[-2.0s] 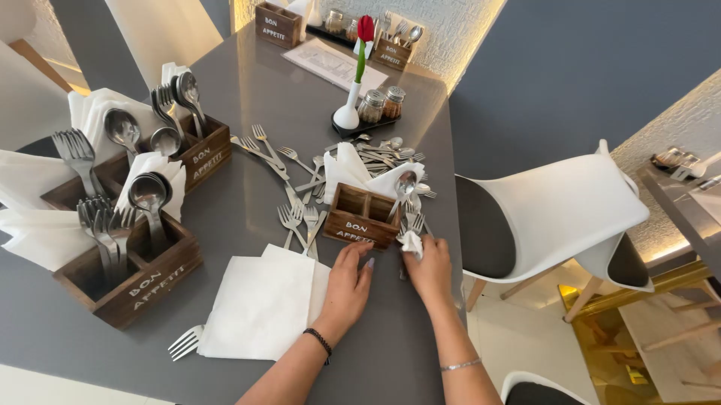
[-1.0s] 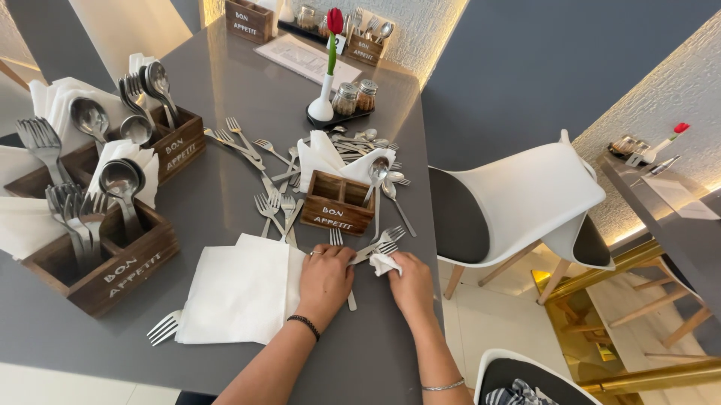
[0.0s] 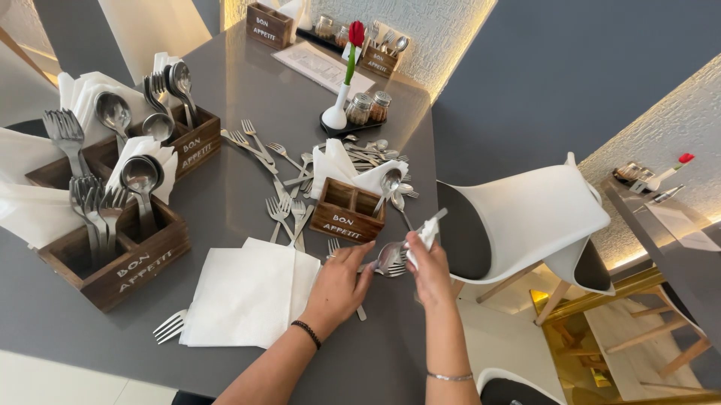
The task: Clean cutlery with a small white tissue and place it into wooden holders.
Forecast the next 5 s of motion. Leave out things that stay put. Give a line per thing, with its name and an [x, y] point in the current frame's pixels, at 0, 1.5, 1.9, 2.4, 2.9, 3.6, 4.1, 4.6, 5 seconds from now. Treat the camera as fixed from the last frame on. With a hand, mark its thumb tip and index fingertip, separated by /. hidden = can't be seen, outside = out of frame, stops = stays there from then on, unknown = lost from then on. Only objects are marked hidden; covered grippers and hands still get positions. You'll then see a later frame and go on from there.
small crumpled white tissue: [425, 237] [362, 256] [379, 246] [402, 253] [456, 250] [378, 259] [380, 266] [380, 262] [376, 269]
steel spoon: [410, 240] [379, 224] [391, 222] [412, 243] [417, 270] [356, 220] [381, 227] stops
left hand: [369, 266]/[371, 242] [348, 239]/[375, 232] [371, 252]/[386, 238] [382, 283]/[394, 243] [388, 293]/[410, 274] [361, 244]/[372, 237] [367, 247]/[386, 232] [369, 249]/[385, 233] [364, 245]/[388, 235]
right hand: [414, 234]/[411, 238] [361, 262]/[364, 260] [382, 253]/[382, 246] [401, 251]/[405, 241] [469, 250]/[469, 245] [375, 268]/[378, 255] [366, 263]/[376, 250] [377, 252]/[370, 254] [361, 261]/[367, 255]

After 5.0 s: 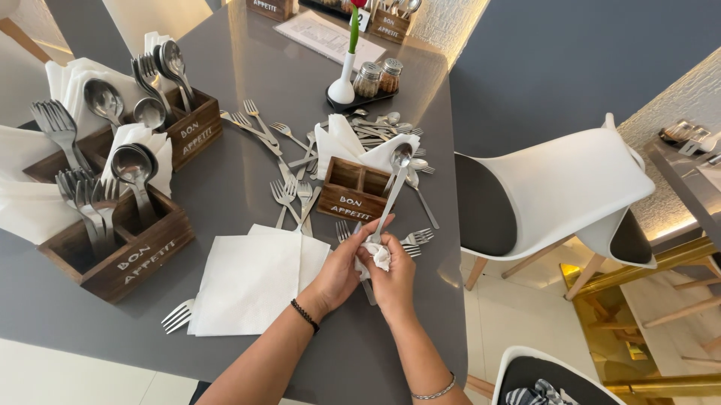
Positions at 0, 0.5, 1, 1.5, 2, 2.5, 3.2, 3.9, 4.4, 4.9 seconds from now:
small crumpled white tissue: [376, 255] [391, 246] [421, 246] [473, 249] [400, 258] [373, 271] [428, 170] [426, 213] [420, 237] [433, 235]
steel spoon: [388, 209] [396, 214] [424, 240] [431, 282] [386, 241] [357, 233] [401, 170] stops
steel fork: [416, 237] [416, 237] [416, 237] [416, 237] [416, 237] [416, 237] [416, 237] [416, 237] [375, 253] [372, 231]
left hand: [362, 230]/[388, 219] [393, 265]/[401, 241] [394, 284]/[414, 260] [389, 307]/[417, 290] [373, 250]/[384, 252] [350, 229]/[352, 259] [367, 242]/[366, 267] [364, 253]/[366, 236] [361, 254]/[362, 249] [359, 234]/[356, 233]
right hand: [361, 247]/[367, 241] [392, 231]/[400, 221] [434, 229]/[420, 233] [493, 241]/[488, 232] [407, 258]/[386, 233] [381, 266]/[362, 240] [419, 160]/[427, 154] [420, 219]/[433, 201] [413, 243]/[422, 229] [425, 232]/[437, 223]

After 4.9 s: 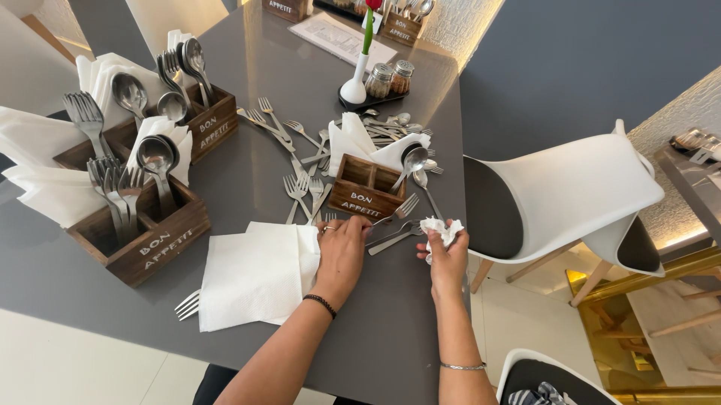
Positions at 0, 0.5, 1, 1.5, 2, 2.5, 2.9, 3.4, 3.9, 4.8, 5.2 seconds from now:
small crumpled white tissue: [440, 232] [408, 226] [452, 235] [444, 239] [394, 241] [399, 267] [398, 279] [390, 250] [382, 238] [391, 251] [423, 178]
steel fork: [389, 217] [392, 231] [424, 256] [403, 225] [399, 233] [387, 243] [374, 234] [346, 233] [369, 244] [369, 223] [382, 198]
left hand: [368, 229]/[365, 228] [383, 247]/[385, 240] [410, 272]/[416, 263] [391, 247]/[397, 239] [398, 257]/[390, 250] [391, 237]/[404, 239] [369, 216]/[389, 219] [339, 206]/[362, 203] [365, 222]/[390, 221] [375, 229]/[379, 219] [373, 234]/[371, 215]
right hand: [433, 229]/[444, 220] [409, 229]/[398, 217] [452, 231]/[436, 235] [453, 229]/[452, 224] [405, 233]/[392, 229] [399, 247]/[392, 264] [388, 259]/[391, 279] [391, 242]/[373, 244] [374, 242]/[376, 227] [389, 256]/[385, 246] [401, 173]/[406, 168]

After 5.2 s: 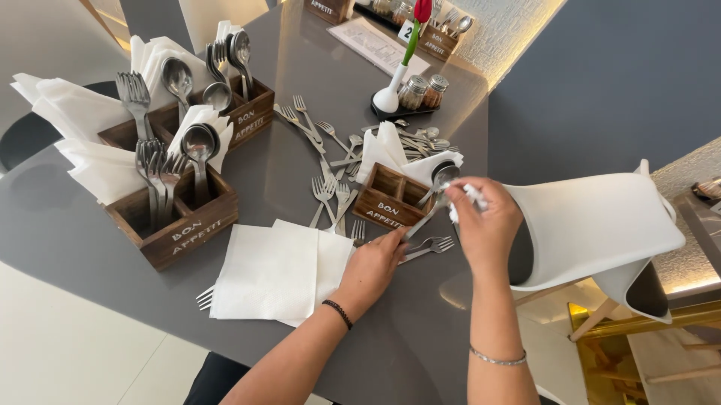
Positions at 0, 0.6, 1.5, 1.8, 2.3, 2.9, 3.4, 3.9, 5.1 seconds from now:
small crumpled white tissue: [467, 199] [435, 154] [441, 251] [466, 246] [443, 249] [458, 256] [465, 255] [467, 258] [461, 254]
steel fork: [428, 215] [406, 170] [417, 163] stops
steel fork: [419, 246] [419, 246] [419, 246] [437, 253] [441, 251] [455, 255] [456, 258] [461, 259] [451, 249]
left hand: [405, 248]/[405, 228] [389, 251]/[398, 240] [385, 258]/[390, 251] [386, 249]/[393, 243] [413, 278]/[428, 259] [412, 278]/[422, 256] [419, 285]/[428, 281] [425, 287]/[431, 288] [414, 275]/[419, 277]
right hand: [446, 191]/[451, 187] [421, 148]/[425, 146] [463, 243]/[451, 235] [463, 247]/[468, 236] [447, 239]/[437, 236] [471, 236]/[455, 242] [476, 239]/[462, 234] [475, 242]/[459, 238] [462, 240]/[450, 230]

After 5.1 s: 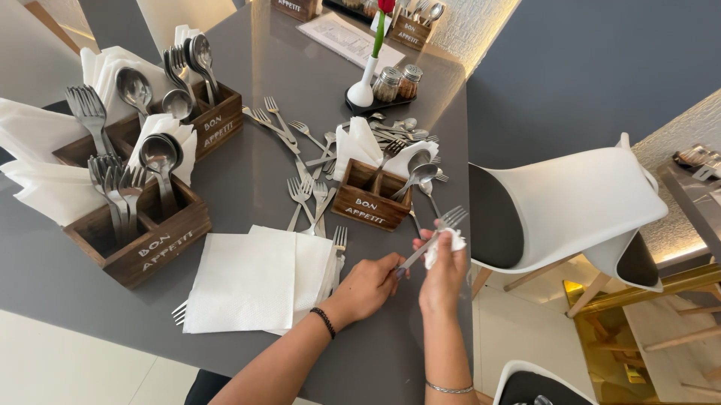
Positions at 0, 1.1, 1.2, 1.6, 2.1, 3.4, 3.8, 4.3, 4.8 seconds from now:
small crumpled white tissue: [444, 245] [452, 235] [453, 234] [479, 221] [470, 147] [445, 223] [455, 252] [427, 259] [394, 254]
steel fork: [429, 242] [429, 256] [431, 255] [443, 255] [410, 172] [384, 166] stops
slim oval steel spoon: [431, 199] [431, 199] [431, 199] [431, 199] [431, 199] [436, 205] [446, 229] [378, 263] [389, 240]
left hand: [396, 271]/[402, 273] [398, 281]/[402, 278] [399, 282]/[404, 278] [414, 287]/[415, 277] [401, 263]/[401, 243] [400, 269]/[402, 247] [392, 264]/[398, 249] [382, 236]/[387, 245] [381, 255]/[384, 224]
right hand: [442, 231]/[431, 222] [452, 231]/[450, 225] [450, 231]/[452, 223] [485, 220]/[472, 218] [467, 143]/[468, 140] [444, 226]/[451, 222] [452, 250]/[456, 251] [423, 255]/[429, 245] [393, 259]/[391, 243]

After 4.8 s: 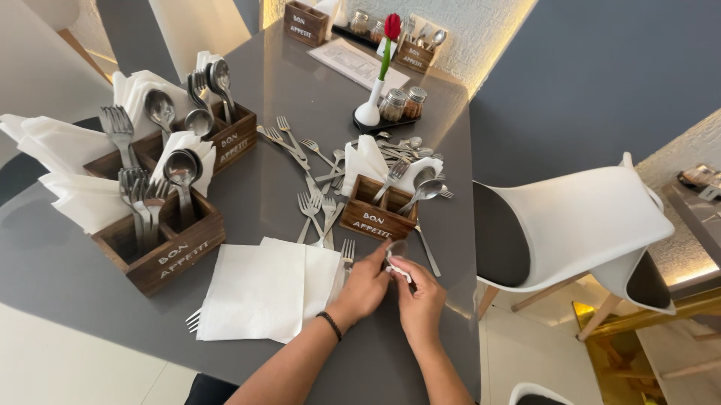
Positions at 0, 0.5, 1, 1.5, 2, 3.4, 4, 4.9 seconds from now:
small crumpled white tissue: [398, 268] [402, 271] [400, 273] [445, 259] [418, 257] [420, 266] [407, 263] [401, 260]
slim oval steel spoon: [393, 254] [398, 264] [400, 264] [392, 275] [393, 263] [406, 276] [398, 272] [403, 257]
left hand: [385, 269]/[389, 238] [394, 275]/[397, 259] [392, 278]/[396, 264] [391, 269]/[405, 261] [401, 267]/[406, 252] [398, 289]/[416, 262] [398, 281]/[411, 255] [398, 279]/[410, 255]
right hand: [397, 272]/[395, 257] [399, 274]/[400, 269] [397, 277]/[397, 273] [448, 261]/[452, 262] [427, 264]/[432, 259] [427, 257]/[426, 254] [415, 259]/[417, 256] [400, 261]/[407, 259]

